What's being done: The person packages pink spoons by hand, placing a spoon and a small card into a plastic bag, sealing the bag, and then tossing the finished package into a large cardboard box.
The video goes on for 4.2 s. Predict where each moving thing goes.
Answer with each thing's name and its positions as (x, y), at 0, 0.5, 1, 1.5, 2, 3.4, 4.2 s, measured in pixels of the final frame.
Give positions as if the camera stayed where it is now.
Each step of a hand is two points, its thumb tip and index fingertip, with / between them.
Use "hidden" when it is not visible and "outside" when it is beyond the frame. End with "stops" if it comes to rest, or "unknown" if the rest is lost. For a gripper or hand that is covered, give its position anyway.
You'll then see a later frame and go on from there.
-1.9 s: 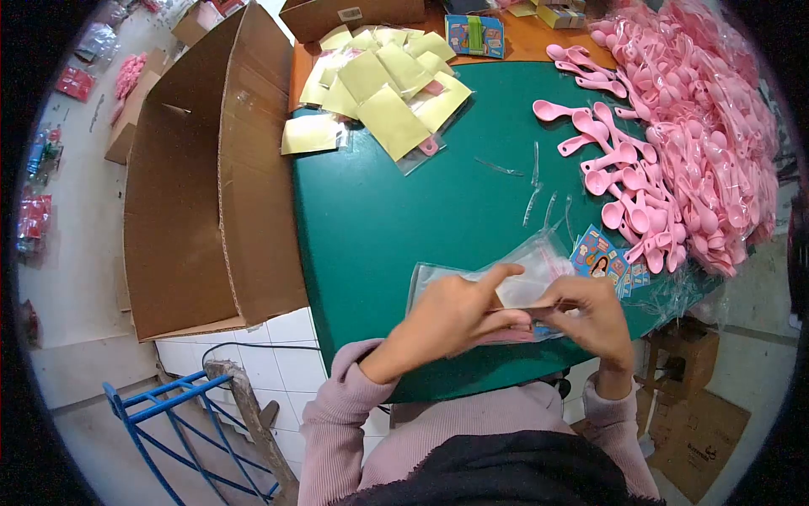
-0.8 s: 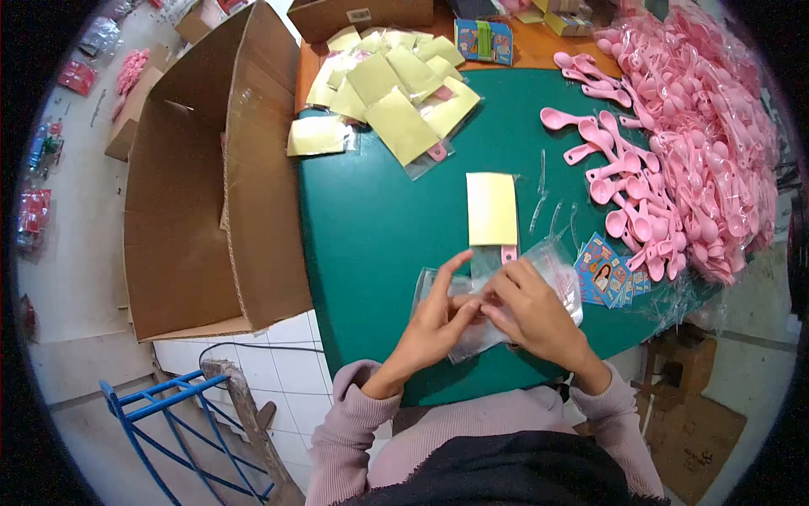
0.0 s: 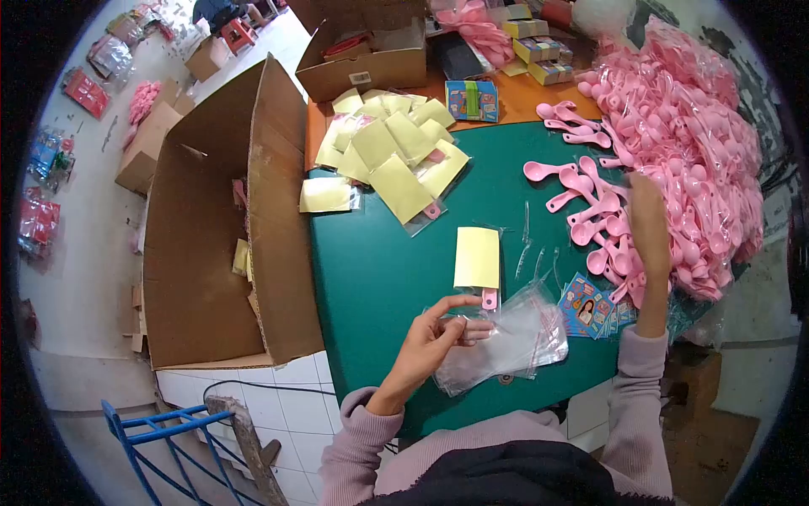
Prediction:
clear bag with pink spoon and card: (479, 268) (486, 283) (478, 284) (480, 282) (401, 138) stops
pink plastic spoon: (547, 171) (547, 171) (547, 171) (547, 171) (542, 172) (537, 294) (474, 338)
clear plastic bag: hidden hidden hidden hidden hidden (478, 332) (495, 314)
left hand: (463, 320)/(477, 303) (476, 336)/(476, 313) (474, 329)/(467, 324) (465, 318)/(458, 314) (450, 232)/(444, 204) (491, 307)/(478, 287) (489, 297)/(504, 307)
right hand: (607, 215)/(597, 211) (512, 332)/(517, 318) (508, 306)/(510, 302) (505, 304)/(503, 295) (556, 175)/(550, 165) (573, 279)/(579, 268) (535, 340)/(522, 309)

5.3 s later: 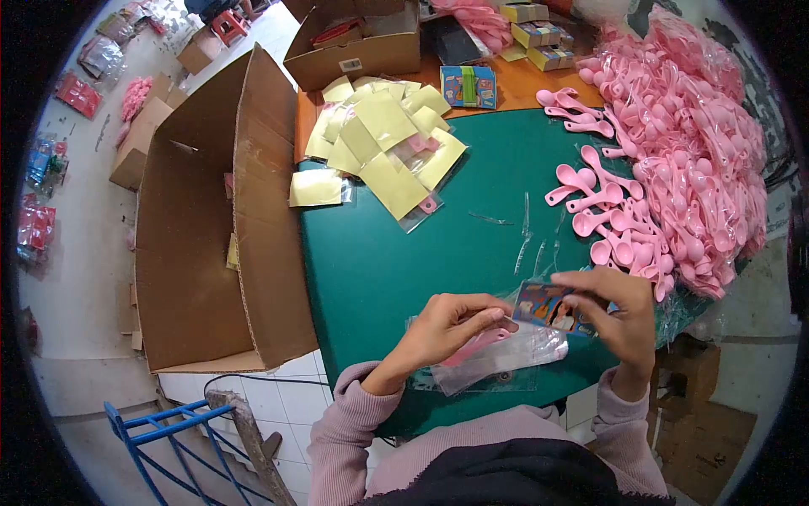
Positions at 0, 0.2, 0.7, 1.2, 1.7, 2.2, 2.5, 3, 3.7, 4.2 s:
pink plastic spoon: (475, 345) (485, 345) (497, 352) (503, 327) (496, 312) (490, 300) (488, 302) (482, 315) (480, 308) (482, 335)
clear plastic bag: (496, 331) (506, 325) (513, 334) (504, 314) (469, 278) (466, 279) (466, 279) (464, 287) (462, 284) (464, 306)
blue picture card with yellow back: (551, 307) (538, 327) (523, 334) (503, 309) (463, 269) (457, 271) (457, 270) (456, 278) (455, 272) (457, 296)
left hand: (501, 312)/(511, 315) (502, 317)/(509, 316) (509, 332)/(519, 290) (477, 332)/(476, 264) (457, 322)/(448, 288) (463, 351)/(452, 312) (466, 351)/(443, 310) (459, 343)/(418, 292) (451, 338)/(456, 331) (446, 356)/(448, 340)
right hand: (570, 301)/(562, 277) (557, 322)/(544, 300) (537, 340)/(533, 321) (544, 321)/(553, 307) (501, 351)/(493, 311) (504, 359)/(498, 344) (494, 364)/(491, 350) (473, 370)/(476, 357) (505, 350)/(501, 318) (497, 347)/(497, 334)

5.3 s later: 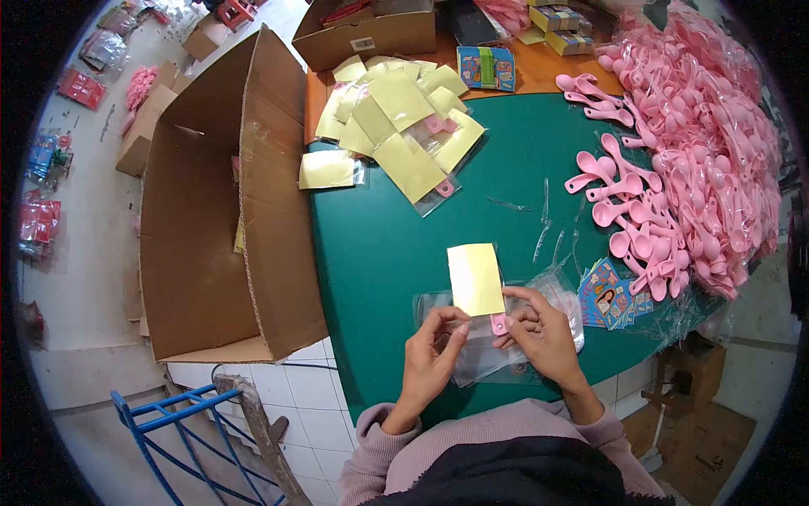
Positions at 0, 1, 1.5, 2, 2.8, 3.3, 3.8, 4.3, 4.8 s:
clear plastic bag: (478, 288) (365, 114) hidden hidden hidden hidden hidden hidden hidden
blue picture card with yellow back: (475, 278) (365, 112) hidden hidden hidden hidden hidden hidden hidden
large bunch of yellow spoon packets: (407, 126) (389, 118) (381, 120) (408, 66) (225, 177) hidden hidden hidden hidden
small bunch of yellow spoon packets: hidden hidden (319, 90) (334, 102) (344, 89) (347, 111) (344, 103) (358, 97) (406, 100)
yellow spoon packet: hidden (424, 163) (424, 163) (424, 163) (424, 163) (424, 163) (424, 163) (451, 179) (407, 108)
left hand: (466, 333)/(460, 318) (388, 124)/(333, 113) (388, 120)/(341, 103) (338, 123)/(337, 117) (369, 135)/(355, 121) (346, 143)/(312, 134) (323, 126)/(306, 119) (368, 112)/(323, 93) (398, 110)/(381, 99)
right hand: (508, 323)/(506, 292) (382, 110)/(400, 57) (377, 101)/(373, 91) (429, 30)/(417, 27) (192, 80)/(199, 84) (347, 112)/(339, 101) (364, 110)/(385, 74) (461, 170)/(444, 138) (412, 95)/(413, 92)

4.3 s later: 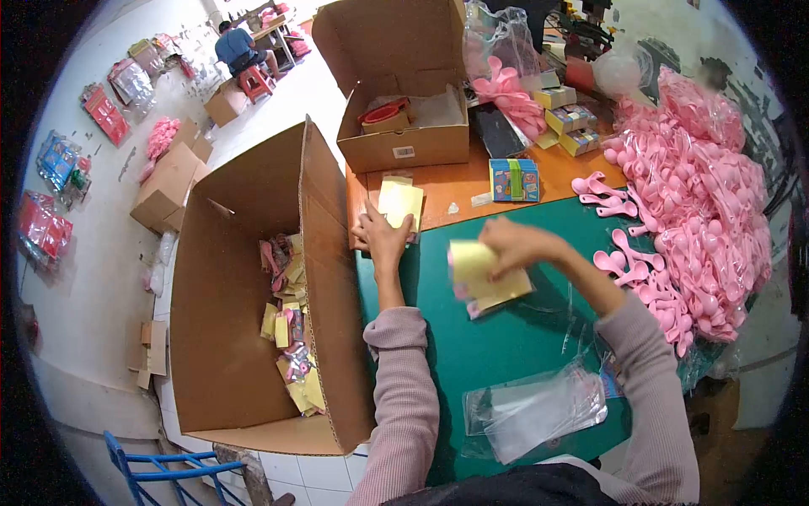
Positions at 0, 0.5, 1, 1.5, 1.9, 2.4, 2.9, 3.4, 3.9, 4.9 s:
small bunch of yellow spoon packets: (399, 205) (455, 218) (212, 227) hidden hidden hidden hidden hidden hidden hidden
yellow spoon packet: (498, 293) (472, 238) (201, 261) hidden hidden hidden hidden hidden hidden hidden
handful of pink spoons: (603, 197) (603, 197) (603, 197) (603, 197) (597, 193) (586, 287) stops
pink plastic spoon: hidden hidden hidden hidden hidden hidden (626, 307) (613, 294) (622, 360) (595, 396)
left hand: (409, 221)/(367, 198) (447, 227)/(429, 214) (368, 252)/(386, 238) (383, 245)/(391, 239) (420, 255)/(417, 248) (421, 256)/(418, 249) (557, 387)/(557, 364) (549, 380)/(547, 372) (563, 376)/(558, 354) (568, 387)/(569, 386)
right hand: (498, 280)/(482, 250) (464, 217)/(460, 210) (209, 253)/(213, 193) (429, 251)/(407, 220) (595, 187)/(591, 176) (596, 295)/(582, 271) (677, 271)/(657, 263) (586, 322)/(576, 316) (634, 341)/(653, 322) (606, 374)/(599, 360)

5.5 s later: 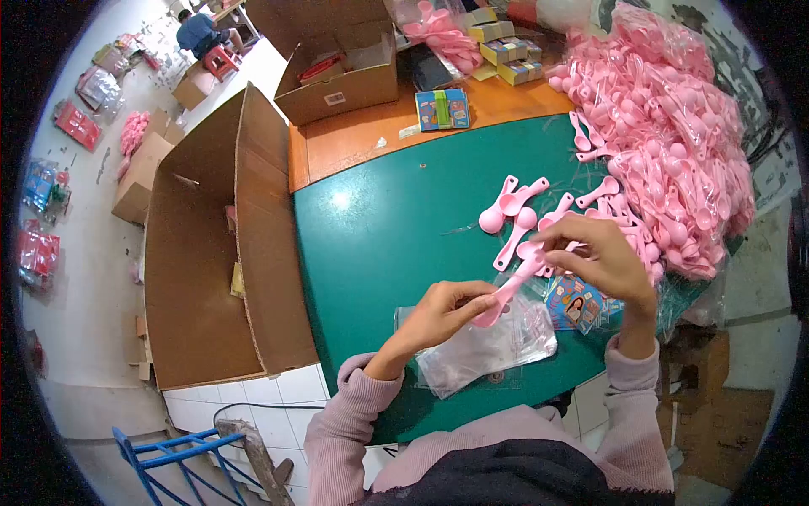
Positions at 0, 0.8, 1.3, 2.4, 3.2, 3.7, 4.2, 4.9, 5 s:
pink plastic spoon: (511, 286) (469, 318) (475, 320) (481, 335) (445, 338) (436, 294) (439, 301) hidden hidden
clear plastic bag: (490, 316) (493, 289) (494, 297) (498, 313) (464, 314) (450, 276) (427, 273) (444, 254) (444, 255)
blue picture card with yellow back: (574, 304) (578, 296) (593, 289) (520, 310) (464, 317) (437, 274) (418, 264) (436, 244) (436, 245)
left hand: (490, 300)/(495, 301) (469, 277)/(488, 292) (475, 285)/(493, 294) (488, 302)/(487, 303) (460, 303)/(453, 286) (405, 285)/(401, 266) (422, 290)/(418, 265) (430, 309)/(420, 279) (430, 308)/(422, 279)
right hand: (550, 258)/(541, 243) (577, 307)/(582, 287) (613, 296)/(616, 279) (528, 298)/(541, 285) (464, 314)/(469, 294) (471, 275)/(485, 274) (449, 277)/(447, 233) (460, 321)/(453, 304) (457, 324)/(452, 308)

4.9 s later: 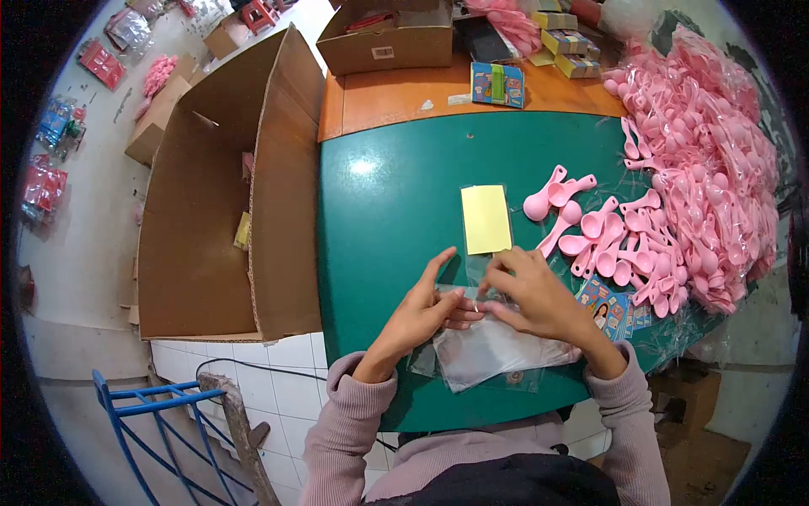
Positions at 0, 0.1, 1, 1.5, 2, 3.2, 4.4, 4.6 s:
pink plastic spoon: hidden hidden (485, 275) (495, 272) (497, 276) (499, 279) (449, 221) (449, 221)
clear plastic bag: (487, 233) (487, 233) (476, 245) (482, 241) (479, 243) (479, 250) (429, 195) (429, 195)
blue picture card with yellow back: (485, 219) (485, 219) (475, 232) (480, 232) (477, 235) (477, 242) (426, 189) (426, 189)
pink plastic spoon: (561, 225) (561, 225) (561, 225) (561, 225) (561, 225) (561, 225) (557, 239) (555, 244)
clear plastic bag: hidden hidden hidden hidden hidden hidden (490, 314) (480, 290)
left hand: (461, 291)/(452, 256) (462, 290)/(455, 256) (461, 283)/(469, 273) (469, 287)/(467, 273) (471, 286)/(461, 284) (465, 277)/(462, 251) (495, 281)/(491, 268) (491, 268)/(482, 261)
right hand: (493, 309)/(489, 289) (489, 312)/(487, 294) (635, 200)/(638, 187) (507, 287)/(511, 269) (505, 271)/(509, 268) (511, 271)/(503, 242) (587, 207)/(588, 190) (584, 210)/(584, 199)

